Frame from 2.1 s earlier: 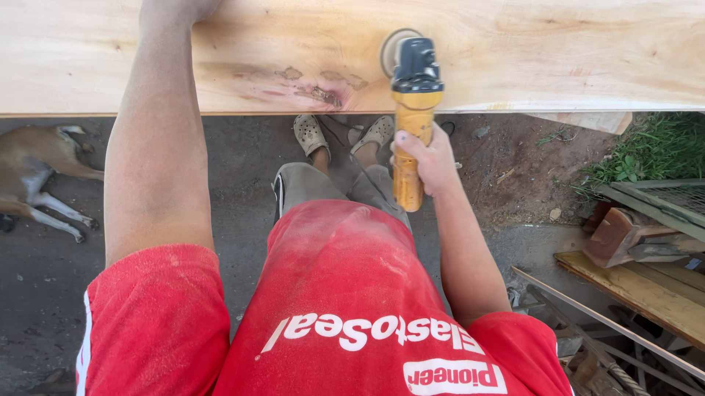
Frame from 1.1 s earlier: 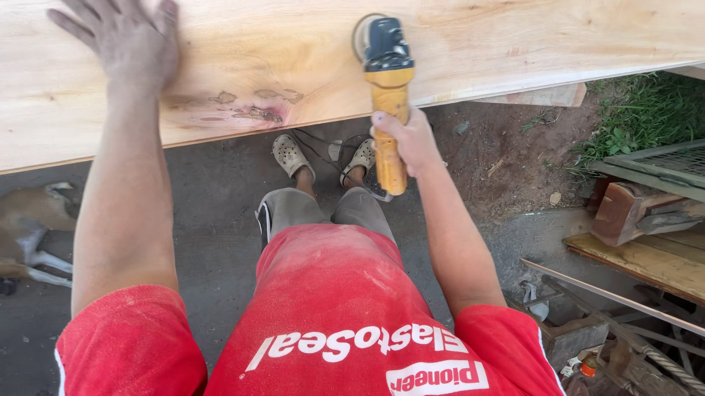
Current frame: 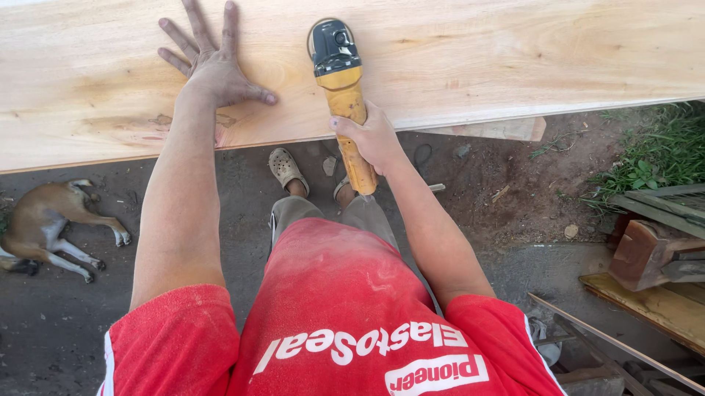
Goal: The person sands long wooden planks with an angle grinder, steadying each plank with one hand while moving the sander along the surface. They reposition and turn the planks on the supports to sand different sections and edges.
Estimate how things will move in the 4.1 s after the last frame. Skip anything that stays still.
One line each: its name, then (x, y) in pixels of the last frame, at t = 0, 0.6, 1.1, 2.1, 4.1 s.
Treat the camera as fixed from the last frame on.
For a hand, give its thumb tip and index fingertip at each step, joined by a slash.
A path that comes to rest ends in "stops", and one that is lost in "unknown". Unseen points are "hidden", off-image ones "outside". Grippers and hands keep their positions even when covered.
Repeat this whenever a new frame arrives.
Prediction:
yellow angle grinder: (345, 99) (493, 94) (376, 81) (404, 140) (455, 166)
long pale wooden plank: (397, 62) (391, 61) (422, 67) (347, 87) hidden
left hand: (275, 106)/(229, 3) (273, 80)/(233, 4) (249, 44)/(226, 2) (249, 50)/(217, 8) unknown
right hand: (338, 121)/(343, 111) (473, 103)/(471, 100) (366, 99)/(368, 88) (391, 158)/(394, 147) (437, 178)/(437, 173)

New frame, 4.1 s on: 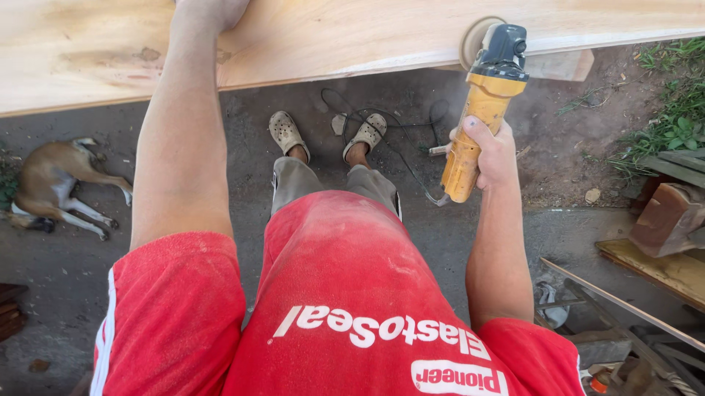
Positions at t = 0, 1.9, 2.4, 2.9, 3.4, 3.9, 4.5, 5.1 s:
yellow angle grinder: (485, 108) (224, 78) (323, 60) (121, 47) (261, 26) (324, 27) (296, 60) (469, 29)
long pale wooden plank: hidden hidden hidden hidden outside outside (390, 10) outside
right hand: (463, 123)/(462, 118) (222, 109)/(236, 97) (312, 77)/(316, 77) (119, 75)/(140, 61) (251, 47)/(264, 46) (314, 45)/(322, 44) (287, 84)/(295, 74) (455, 48)/(452, 46)

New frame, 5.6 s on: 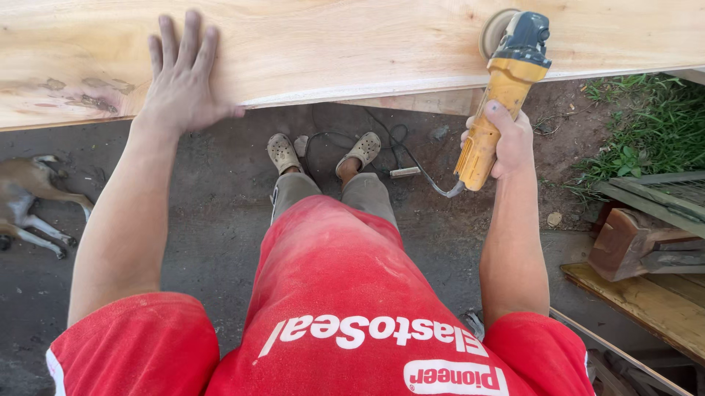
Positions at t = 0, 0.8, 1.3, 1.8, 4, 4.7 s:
yellow angle grinder: (502, 97) (353, 122) (277, 129) (415, 129) (431, 129) (425, 125)
long pale wooden plank: (352, 46) (284, 51) (248, 63) (327, 65) (315, 60) (357, 51)
left hand: (233, 101)/(199, 23) (28, 85)/(41, 51) (13, 104)/outside (314, 135)/(297, 69) (255, 32)/outside (296, 80)/outside
right hand: (487, 108)/(482, 105) (340, 136)/(344, 132) (267, 151)/(278, 139) (402, 144)/(402, 139) (420, 135)/(420, 132) (413, 143)/(415, 132)

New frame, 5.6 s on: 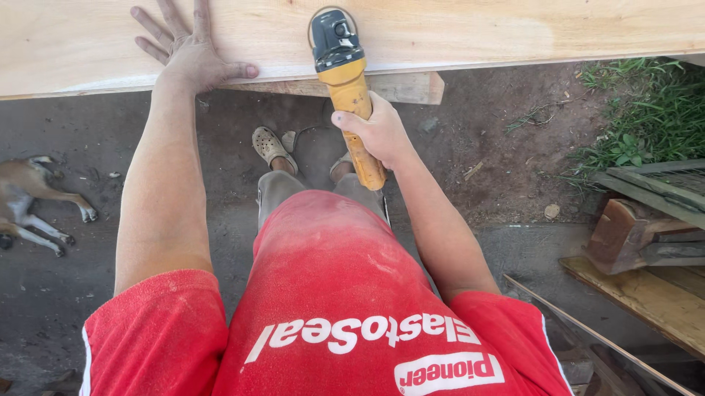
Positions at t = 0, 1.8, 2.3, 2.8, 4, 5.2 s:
yellow angle grinder: (348, 95) (236, 105) (364, 90) (483, 77) (332, 43) (313, 30)
long pale wooden plank: (292, 36) hidden hidden hidden outside outside
right hand: (339, 118)/(345, 105) (232, 130)/(244, 115) (352, 106)/(357, 102) (476, 90)/(471, 89) (327, 67)/(323, 55) (318, 63)/(320, 44)

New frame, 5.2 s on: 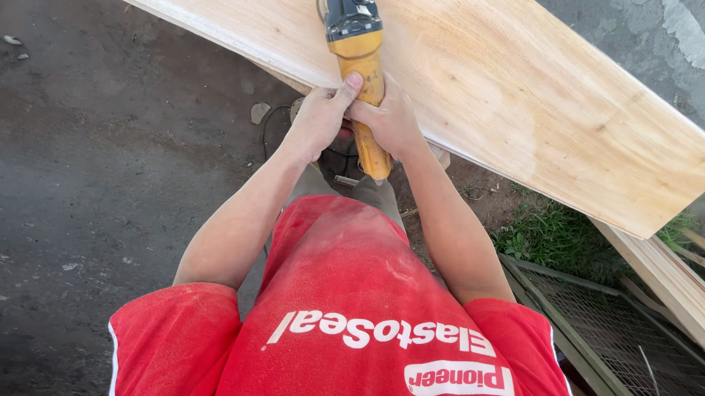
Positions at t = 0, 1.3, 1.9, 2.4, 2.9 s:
yellow angle grinder: (361, 75) (387, 60) (499, 126) (394, 29) (502, 108)
long pale wooden plank: (441, 72) hidden (341, 28) outside (355, 12)
right hand: (353, 106)/(359, 87) (369, 81)/(375, 66) (480, 136)/(474, 131) (373, 51)/(379, 41) (486, 118)/(483, 112)

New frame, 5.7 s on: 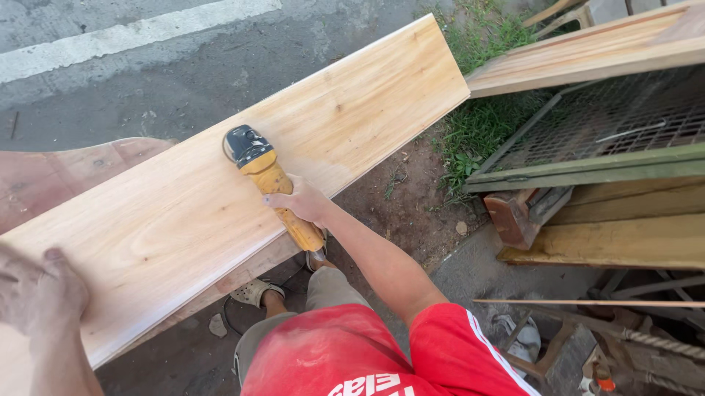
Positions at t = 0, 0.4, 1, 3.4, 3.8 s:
yellow angle grinder: (273, 184) (354, 143) (419, 133) (269, 196) (302, 151)
long pale wooden plank: (193, 215) (237, 186) (301, 143) hidden (157, 225)
right hand: (264, 201)/(263, 190) (345, 156)/(340, 151) (410, 142)/(407, 141) (264, 211)/(266, 192) (297, 163)/(296, 160)

